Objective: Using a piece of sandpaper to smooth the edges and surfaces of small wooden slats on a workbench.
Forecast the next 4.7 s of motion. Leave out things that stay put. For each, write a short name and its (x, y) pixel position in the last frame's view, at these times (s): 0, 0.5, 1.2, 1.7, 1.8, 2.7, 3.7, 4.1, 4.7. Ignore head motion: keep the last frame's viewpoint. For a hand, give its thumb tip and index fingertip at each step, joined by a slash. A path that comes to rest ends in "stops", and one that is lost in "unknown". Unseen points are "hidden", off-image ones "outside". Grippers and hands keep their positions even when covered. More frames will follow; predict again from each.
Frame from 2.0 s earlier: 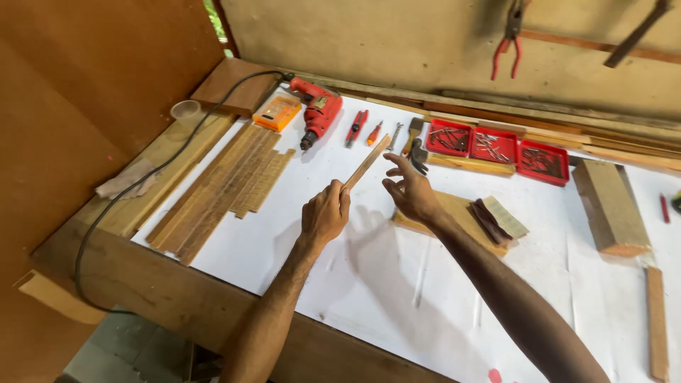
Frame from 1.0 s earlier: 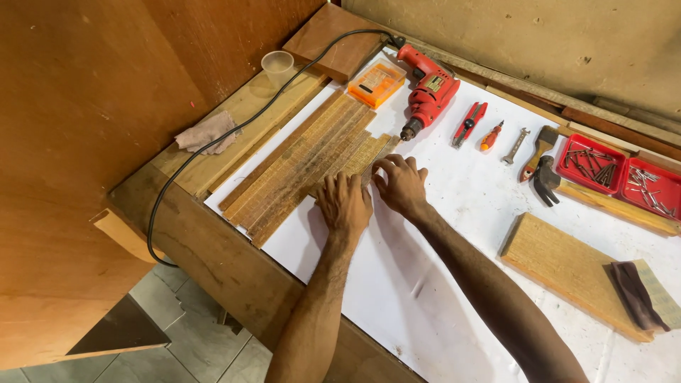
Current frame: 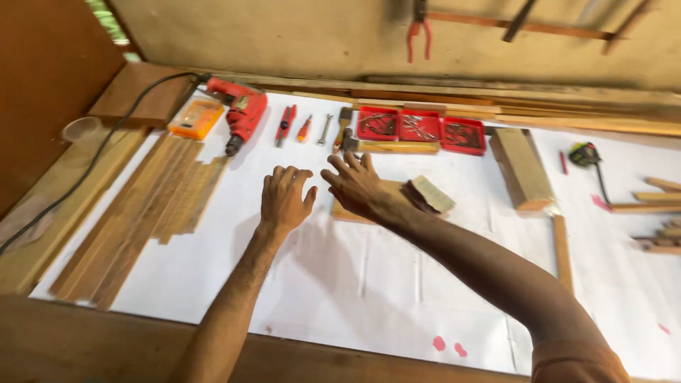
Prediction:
short wooden slat: (563, 255) (563, 255) (568, 245) (579, 223) (567, 215) (371, 192) (363, 190) stops
folded sandpaper: (429, 196) (429, 196) (429, 196) (429, 196) (429, 196) (433, 186) (380, 160) (377, 182) (381, 163)
left hand: (313, 189)/(310, 175) (474, 212)/(473, 202) (562, 248)/(559, 236) (601, 241)/(579, 226) (591, 235)/(568, 221) (369, 201)/(367, 195) (359, 197)/(353, 195) stops
right hand: (331, 190)/(326, 174) (487, 210)/(490, 198) (575, 243)/(585, 225) (595, 221)/(596, 217) (579, 216)/(582, 212) (424, 193)/(431, 177) (371, 162)/(373, 161) (370, 193)/(372, 186) (370, 169)/(377, 168)

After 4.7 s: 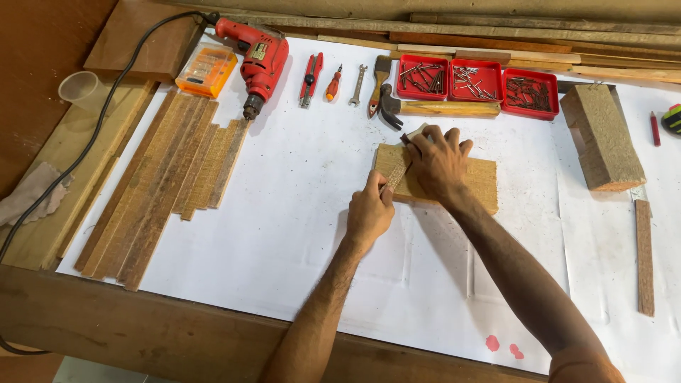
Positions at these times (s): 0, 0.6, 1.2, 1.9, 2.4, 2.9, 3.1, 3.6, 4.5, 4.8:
folded sandpaper: (417, 138) (417, 137) (411, 153) (403, 178) (422, 141) (408, 158) (416, 138) (399, 170) (409, 137) (412, 135)
right hand: (405, 150)/(413, 147) (410, 140)/(415, 141) (404, 169)/(406, 161) (399, 193)/(400, 182) (416, 148)/(419, 147) (398, 172)/(403, 166) (411, 142)/(416, 142) (394, 187)/(400, 177) (400, 150)/(406, 145) (404, 147)/(407, 142)

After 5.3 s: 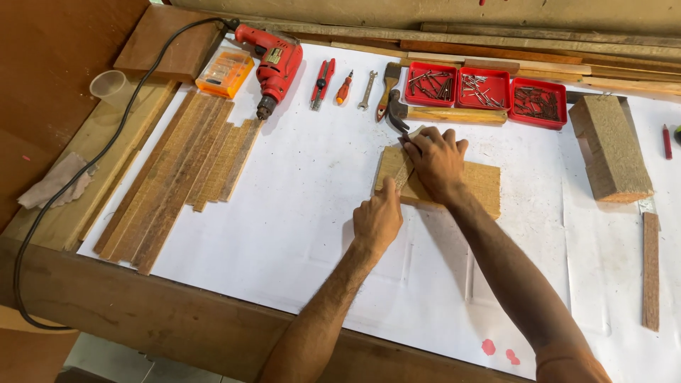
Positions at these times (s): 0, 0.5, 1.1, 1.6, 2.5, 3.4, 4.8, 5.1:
short wooden slat: (402, 177) (403, 174) (416, 165) (405, 170) (407, 181) (411, 176) (474, 202) (471, 201)
folded sandpaper: (416, 137) (407, 166) (443, 130) (413, 164) (425, 145) (434, 143) (494, 205) (471, 184)
left hand: (399, 193)/(391, 187) (401, 195)/(393, 181) (403, 192)/(393, 183) (403, 195)/(391, 178) (401, 203)/(392, 192) (402, 201)/(393, 192) (483, 224)/(446, 166) (483, 229)/(432, 162)
right hand: (406, 147)/(411, 146) (403, 181)/(407, 170) (437, 143)/(441, 139) (407, 179)/(414, 172) (417, 147)/(424, 148) (426, 145)/(433, 146) (490, 208)/(489, 197) (466, 196)/(466, 188)

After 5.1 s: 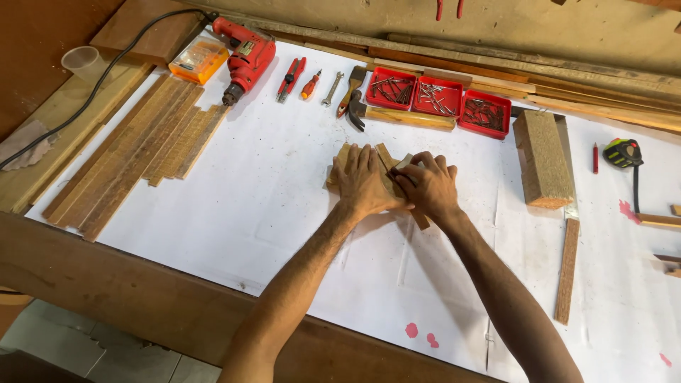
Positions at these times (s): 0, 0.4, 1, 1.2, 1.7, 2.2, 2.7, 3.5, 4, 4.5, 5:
folded sandpaper: (403, 170) (384, 137) (408, 177) (401, 166) (386, 139) (403, 173) (382, 137) (403, 167) (381, 132) (410, 177) (386, 133)
right hand: (398, 181)/(399, 174) (377, 143)/(382, 138) (402, 193)/(405, 184) (394, 179)/(398, 171) (378, 146)/(383, 141) (396, 188)/(400, 181) (375, 143)/(379, 139) (395, 180)/(398, 171) (374, 138)/(379, 135) (405, 192)/(406, 183) (380, 139)/(383, 135)

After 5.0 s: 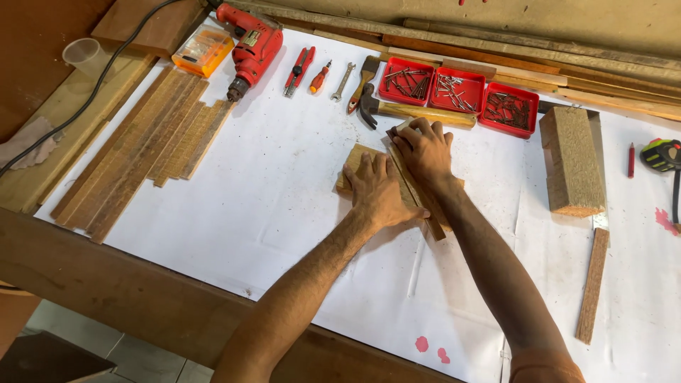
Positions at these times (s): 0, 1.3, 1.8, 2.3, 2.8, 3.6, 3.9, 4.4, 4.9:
short wooden slat: (417, 195) (421, 197) (421, 198) (421, 196) (401, 187) (328, 155) (253, 143) (205, 135) (204, 129)
folded sandpaper: (401, 132) (391, 135) (435, 180) (464, 192) (451, 188) (457, 193) stops
left hand: (424, 220)/(385, 159) (427, 221)/(383, 153) (430, 228)/(388, 160) (446, 232)/(425, 223) (394, 205)/(384, 208) (302, 181)/(299, 173) (232, 165)/(230, 156) (195, 154)/(192, 144) (204, 157)/(199, 151)
right hand: (395, 140)/(398, 136) (385, 148)/(388, 139) (427, 197)/(431, 191) (462, 207)/(468, 198) (449, 201)/(456, 192) (340, 141)/(361, 125) (265, 135)/(283, 108) (211, 130)/(212, 118) (212, 132)/(211, 125)

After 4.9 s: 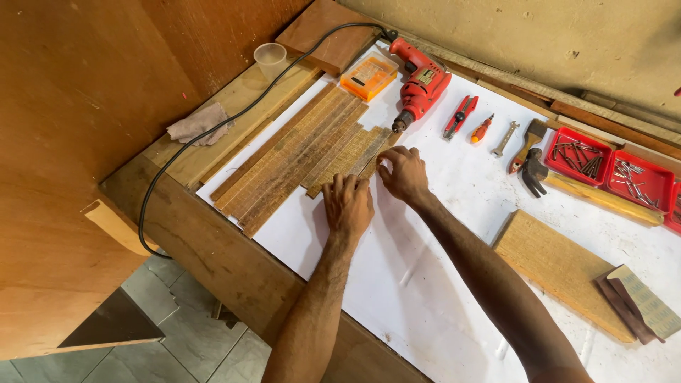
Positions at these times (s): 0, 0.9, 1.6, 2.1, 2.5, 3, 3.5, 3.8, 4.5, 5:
short wooden slat: outside outside outside outside outside outside (586, 277) (564, 267) (558, 260) (555, 262)
folded sandpaper: (638, 304) (638, 304) (638, 304) (638, 304) (638, 304) (638, 304) (638, 304) (626, 302) (566, 257) (571, 245)
left hand: (367, 191)/(364, 184) (419, 224)/(423, 215) outside outside outside outside (581, 312)/(580, 284) (570, 295)/(555, 281) (560, 287)/(549, 287) (557, 287)/(548, 283)
right hand: (380, 168)/(379, 161) (500, 237)/(501, 220) outside outside outside outside (624, 292)/(628, 290) (616, 317)/(635, 294) (561, 271)/(563, 257) (566, 255)/(569, 245)

